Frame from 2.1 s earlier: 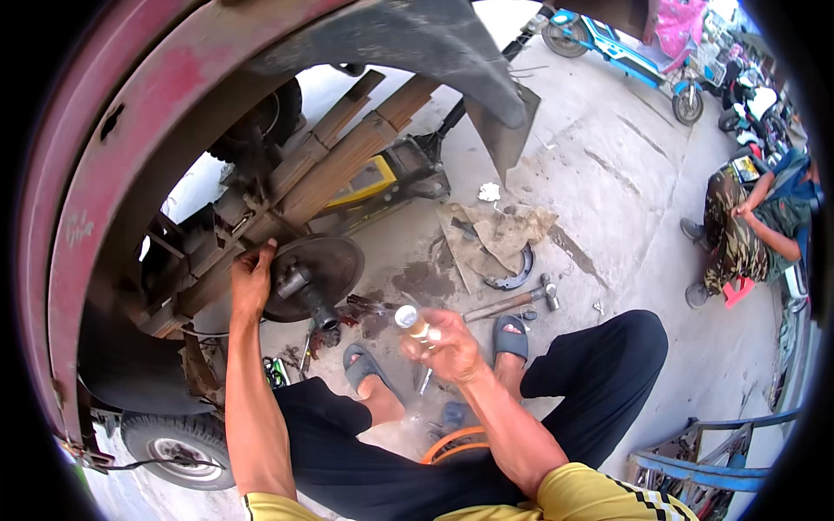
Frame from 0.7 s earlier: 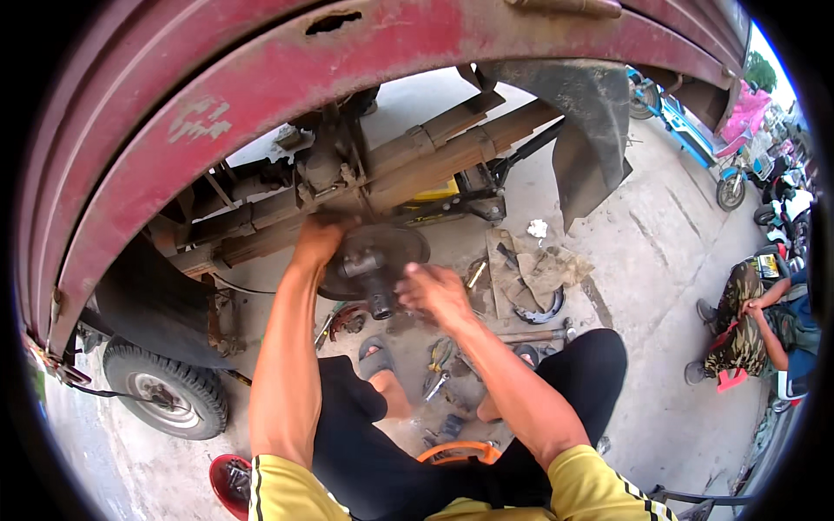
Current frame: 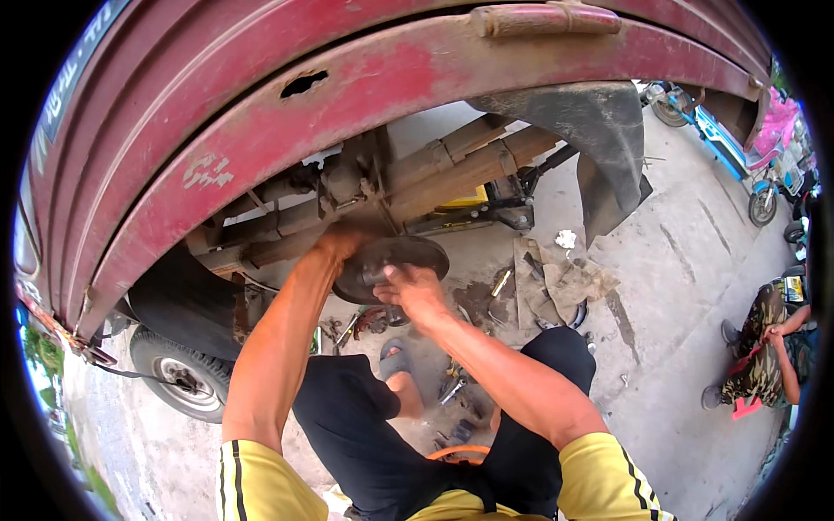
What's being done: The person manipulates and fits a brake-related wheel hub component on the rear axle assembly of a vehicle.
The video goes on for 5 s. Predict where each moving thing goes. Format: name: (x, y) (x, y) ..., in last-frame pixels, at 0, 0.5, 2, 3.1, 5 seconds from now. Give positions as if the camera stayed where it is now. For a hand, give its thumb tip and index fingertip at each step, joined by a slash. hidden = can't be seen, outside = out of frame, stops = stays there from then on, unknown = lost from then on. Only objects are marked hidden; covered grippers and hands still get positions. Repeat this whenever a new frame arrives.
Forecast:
left hand: (378, 237)/(378, 235) (374, 234)/(373, 242) (374, 232)/(372, 256) (375, 231)/(374, 243) (362, 226)/(371, 234)
right hand: (388, 266)/(383, 272) (382, 268)/(382, 277) (361, 268)/(381, 261) stops

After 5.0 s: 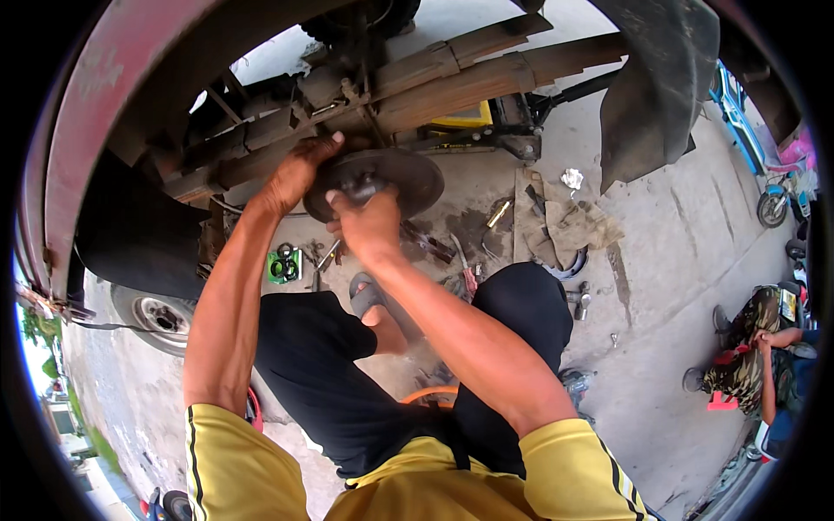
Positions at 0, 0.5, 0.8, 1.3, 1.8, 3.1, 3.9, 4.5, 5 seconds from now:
left hand: (342, 138)/(354, 148) (347, 204)/(362, 151) (357, 200)/(365, 150) (356, 201)/(362, 155) (360, 195)/(358, 152) (355, 189)/(393, 196) (353, 187)/(390, 194) (353, 187)/(381, 193) (347, 187)/(377, 195)
right hand: (335, 193)/(366, 196) (359, 214)/(369, 215) (379, 128)/(391, 126) (377, 142)/(392, 152) (376, 145)/(389, 149) (385, 158)/(393, 152) (382, 157)/(401, 148) (381, 159)/(394, 149) (379, 163)/(389, 161)

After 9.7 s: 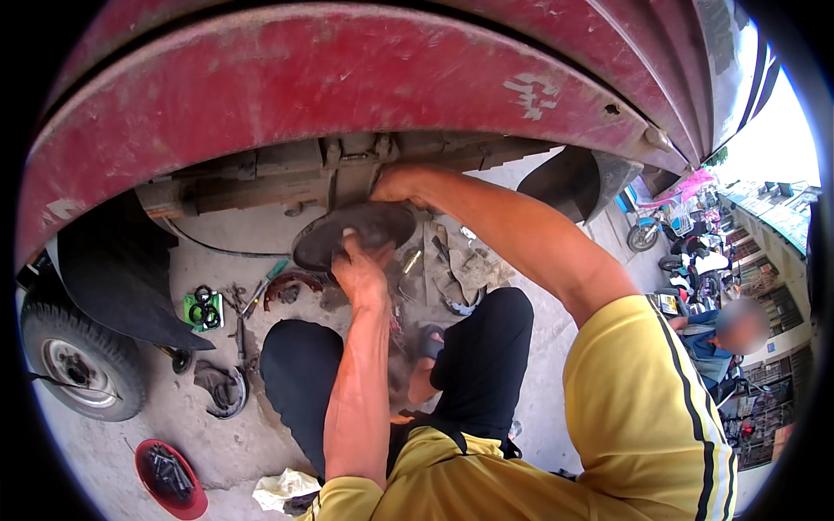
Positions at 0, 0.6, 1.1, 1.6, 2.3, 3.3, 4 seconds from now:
left hand: (346, 230)/(361, 239) (346, 230)/(358, 240) (346, 230)/(359, 239) (347, 228)/(362, 238) (347, 230)/(357, 239) (370, 209)/(363, 202) (374, 206)/(358, 197)
right hand: (366, 211)/(371, 203) (368, 210)/(372, 202) (371, 211)/(376, 204) (370, 207)/(370, 205) (368, 209)/(370, 210) (402, 203)/(395, 213) (380, 376)/(376, 371)

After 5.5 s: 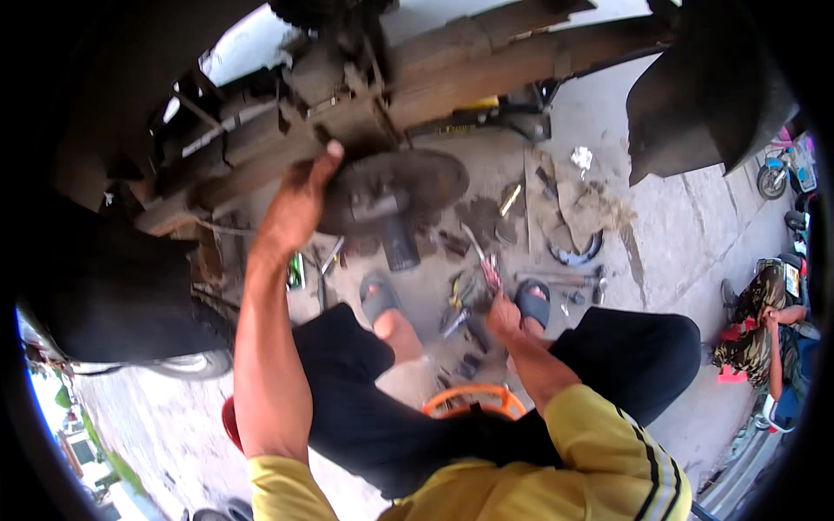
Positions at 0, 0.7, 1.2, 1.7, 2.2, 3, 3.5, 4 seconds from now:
metal wrench: (477, 302) (465, 137) (347, 125) (328, 148) (399, 130) (389, 125) stops
left hand: (337, 148)/(329, 162) (359, 142)/(358, 160) (355, 152)/(363, 164) (340, 173)/(347, 183) (335, 171)/(349, 167) (331, 152)/(340, 156) (336, 146)/(340, 147) (359, 129)/(349, 135)
right hand: (492, 312)/(499, 297) (474, 130)/(470, 119) (362, 147)/(360, 117) (339, 162)/(335, 145) (410, 129)/(422, 129) (408, 155)/(412, 155) (405, 152)/(414, 158) (398, 146)/(412, 157)

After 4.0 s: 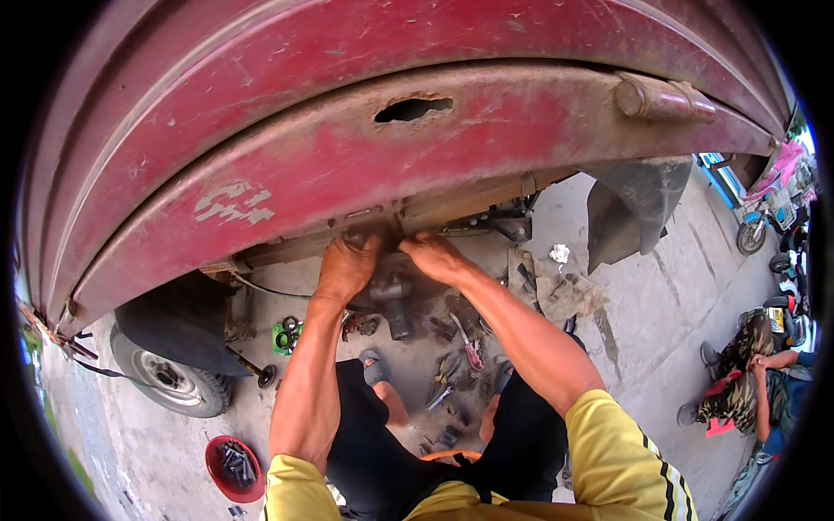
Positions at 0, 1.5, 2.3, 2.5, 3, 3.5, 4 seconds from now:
metal wrench: (399, 228) (395, 195) (418, 213) (472, 284) hidden hidden hidden
left hand: (378, 230)/(368, 233) (390, 303)/(382, 249) (391, 302)/(383, 259) (391, 302)/(382, 259) (392, 302)/(383, 252) (391, 302)/(385, 258) (374, 291)/(348, 266)
right hand: (403, 245)/(413, 254) (389, 222)/(401, 216) (435, 179)/(442, 182) (476, 261)/(482, 271) (430, 249)/(438, 247) (396, 244)/(402, 250) (395, 246)/(401, 253)

